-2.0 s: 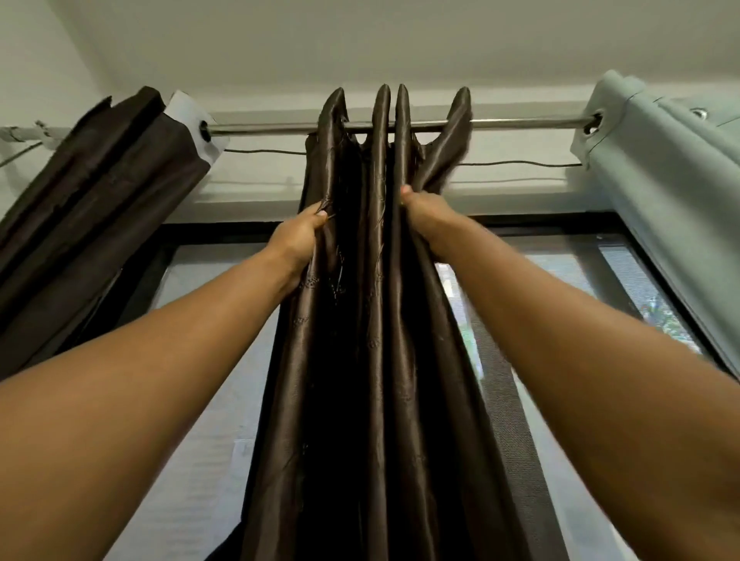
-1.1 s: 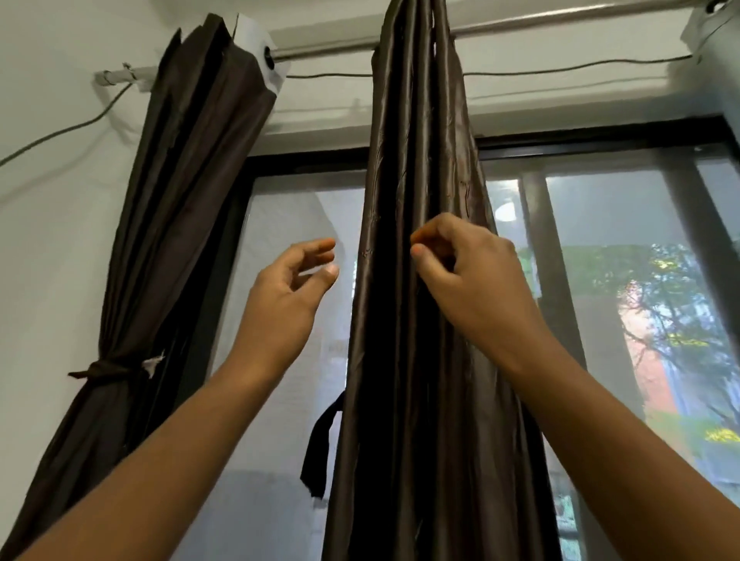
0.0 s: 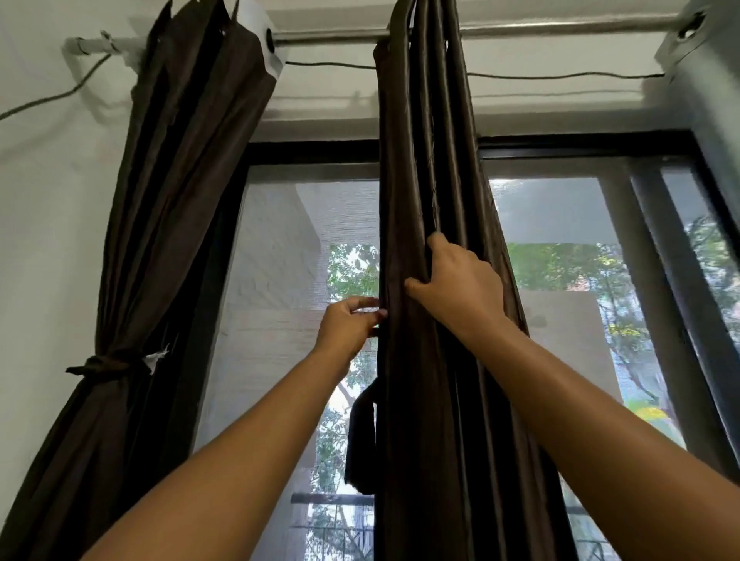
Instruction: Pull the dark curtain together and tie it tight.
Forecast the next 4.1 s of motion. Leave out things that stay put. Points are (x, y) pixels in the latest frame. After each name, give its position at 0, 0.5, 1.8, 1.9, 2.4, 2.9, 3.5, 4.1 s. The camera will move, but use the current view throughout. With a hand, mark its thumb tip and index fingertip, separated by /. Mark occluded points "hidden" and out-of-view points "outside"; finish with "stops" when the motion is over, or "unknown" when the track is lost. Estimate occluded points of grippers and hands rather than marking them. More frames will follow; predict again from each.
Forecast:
dark brown curtain: (445, 301) (442, 310) (461, 323) (461, 319) (470, 313) (489, 316) (509, 328) (519, 319)
left hand: (384, 313)/(381, 304) (394, 311)/(388, 300) (422, 338)/(420, 335) (422, 338)/(418, 333) (434, 329)/(425, 342) (457, 325)/(449, 334) (459, 331)/(457, 338) (487, 322)/(488, 331)
right hand: (405, 274)/(429, 245) (412, 320)/(411, 280) (438, 354)/(431, 330) (441, 352)/(434, 331) (455, 324)/(456, 314) (482, 348)/(470, 327) (525, 347)/(552, 306) (485, 368)/(473, 344)

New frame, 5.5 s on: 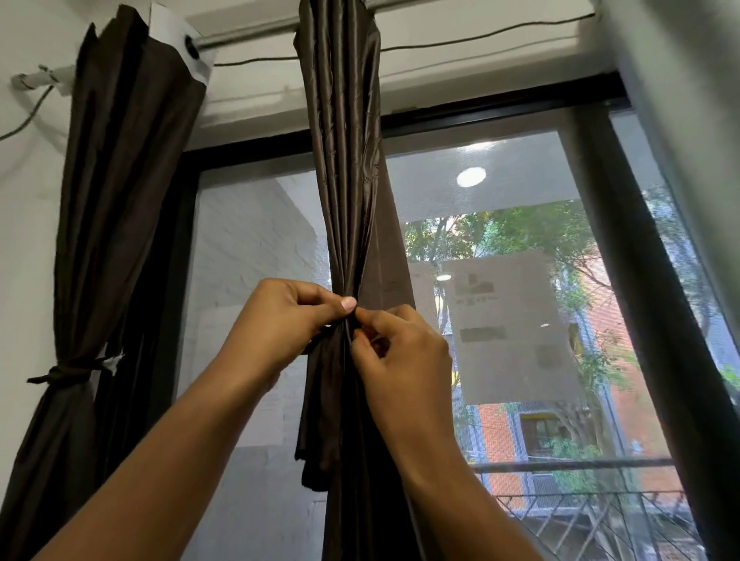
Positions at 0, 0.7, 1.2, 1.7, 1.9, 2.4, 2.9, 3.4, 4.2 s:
dark brown curtain: (364, 289) (369, 300) (372, 290) (370, 300) (368, 306) (373, 303) (371, 291) (337, 306) (360, 299)
left hand: (354, 296)/(355, 308) (342, 304)/(339, 317) (369, 287)/(370, 297) (349, 304)/(350, 316) (343, 304)/(341, 321) (364, 297)/(359, 311) (383, 295)/(377, 310) (336, 312)/(327, 321) (363, 299)/(359, 308)
right hand: (355, 323)/(347, 297) (403, 338)/(402, 348) (377, 341)/(376, 332) (380, 311)/(372, 319) (397, 312)/(411, 315) (399, 313)/(397, 306) (365, 331)/(356, 318) (354, 329)/(352, 341) (365, 334)/(354, 322)

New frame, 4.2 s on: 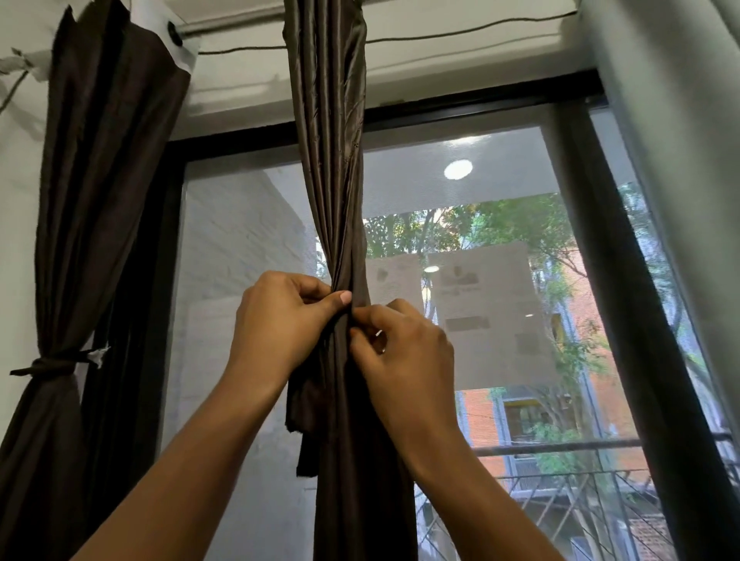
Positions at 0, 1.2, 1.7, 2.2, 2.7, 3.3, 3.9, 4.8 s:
dark brown curtain: (347, 289) (336, 294) (337, 303) (348, 298) (336, 312) (346, 310) (353, 314) (356, 302)
left hand: (350, 289)/(347, 298) (333, 300)/(330, 314) (338, 302)/(334, 316) (360, 307)/(353, 316) (294, 340)/(311, 321) (306, 329)/(313, 338) (308, 332)/(330, 326) (366, 308)/(358, 319)
right hand: (352, 322)/(341, 311) (355, 322)/(333, 336) (346, 325)/(354, 319) (346, 336)/(349, 323) (337, 343)/(338, 340) (351, 340)/(349, 334) (354, 343)/(358, 343) (370, 308)/(354, 303)

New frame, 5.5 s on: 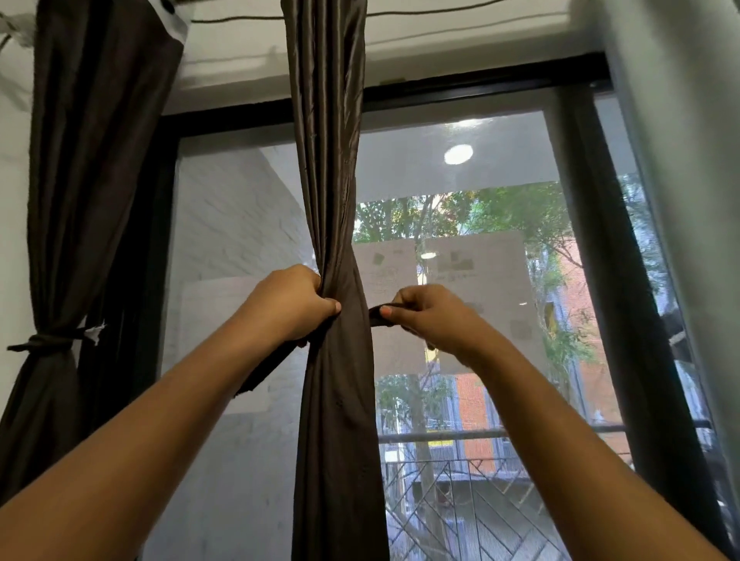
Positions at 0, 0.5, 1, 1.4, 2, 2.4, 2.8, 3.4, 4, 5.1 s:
dark brown curtain: (341, 295) (339, 280) (335, 275) (352, 272) (360, 272) (357, 274) (347, 274) (348, 269) (341, 275) outside
left hand: (341, 303)/(324, 309) (357, 282)/(320, 252) (356, 309)/(367, 286) (376, 286)/(376, 289) (389, 290)/(395, 292) (365, 284)/(376, 285) (357, 290)/(366, 285) (357, 302)/(369, 292) (331, 317)/(332, 313) (274, 185)/(272, 173)
right hand: (380, 307)/(392, 323) (344, 322)/(349, 316) (364, 314)/(354, 307) (395, 308)/(397, 308) (378, 285)/(394, 283) (372, 319)/(368, 309) (376, 318)/(377, 312) (357, 308)/(365, 299) (361, 290)/(353, 297) (370, 188)/(388, 183)

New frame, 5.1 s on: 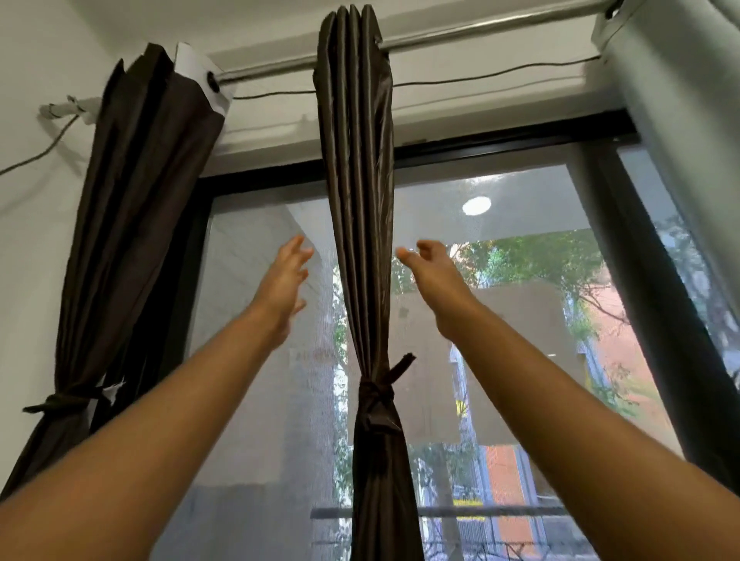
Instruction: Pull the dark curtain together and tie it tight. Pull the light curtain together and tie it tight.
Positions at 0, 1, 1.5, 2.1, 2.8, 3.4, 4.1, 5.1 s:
light grey-green curtain: (682, 133) (682, 133) (682, 133) outside outside outside outside outside
left hand: (303, 243)/(301, 231) (440, 265)/(444, 239) outside outside outside outside outside/(730, 76) outside
right hand: (400, 246)/(417, 239) (494, 302)/(491, 292) outside outside outside outside outside outside

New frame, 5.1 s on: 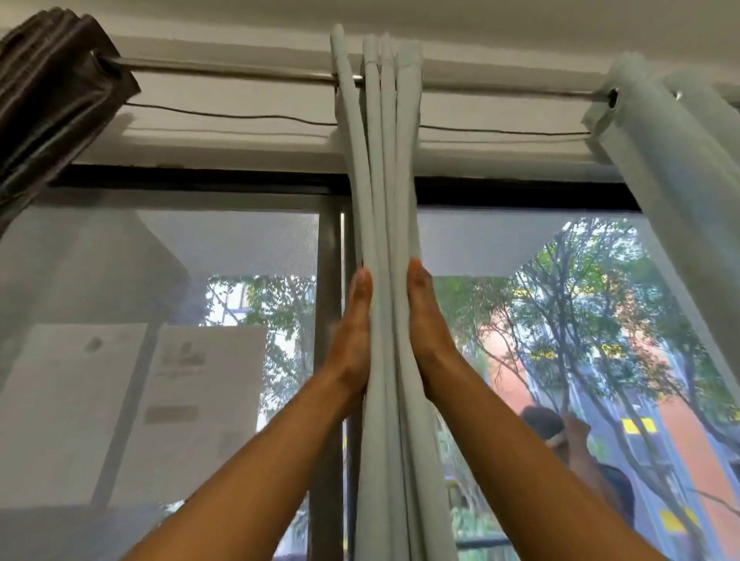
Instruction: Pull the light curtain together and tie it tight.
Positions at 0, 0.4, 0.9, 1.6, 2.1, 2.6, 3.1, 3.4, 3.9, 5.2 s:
light grey-green curtain: (390, 307) (396, 338) (395, 327) (374, 336) (405, 386) (423, 489) outside outside outside outside
left hand: (387, 272)/(400, 277) (375, 320)/(346, 280) (291, 295)/(283, 311) (304, 308)/(297, 290) (340, 383)/(328, 362) (330, 494)/(321, 475) outside outside outside outside
right hand: (401, 261)/(384, 263) (421, 292)/(427, 286) (326, 256)/(364, 216) (339, 321)/(338, 284) (334, 392)/(345, 360) (332, 486)/(354, 426) outside outside outside outside

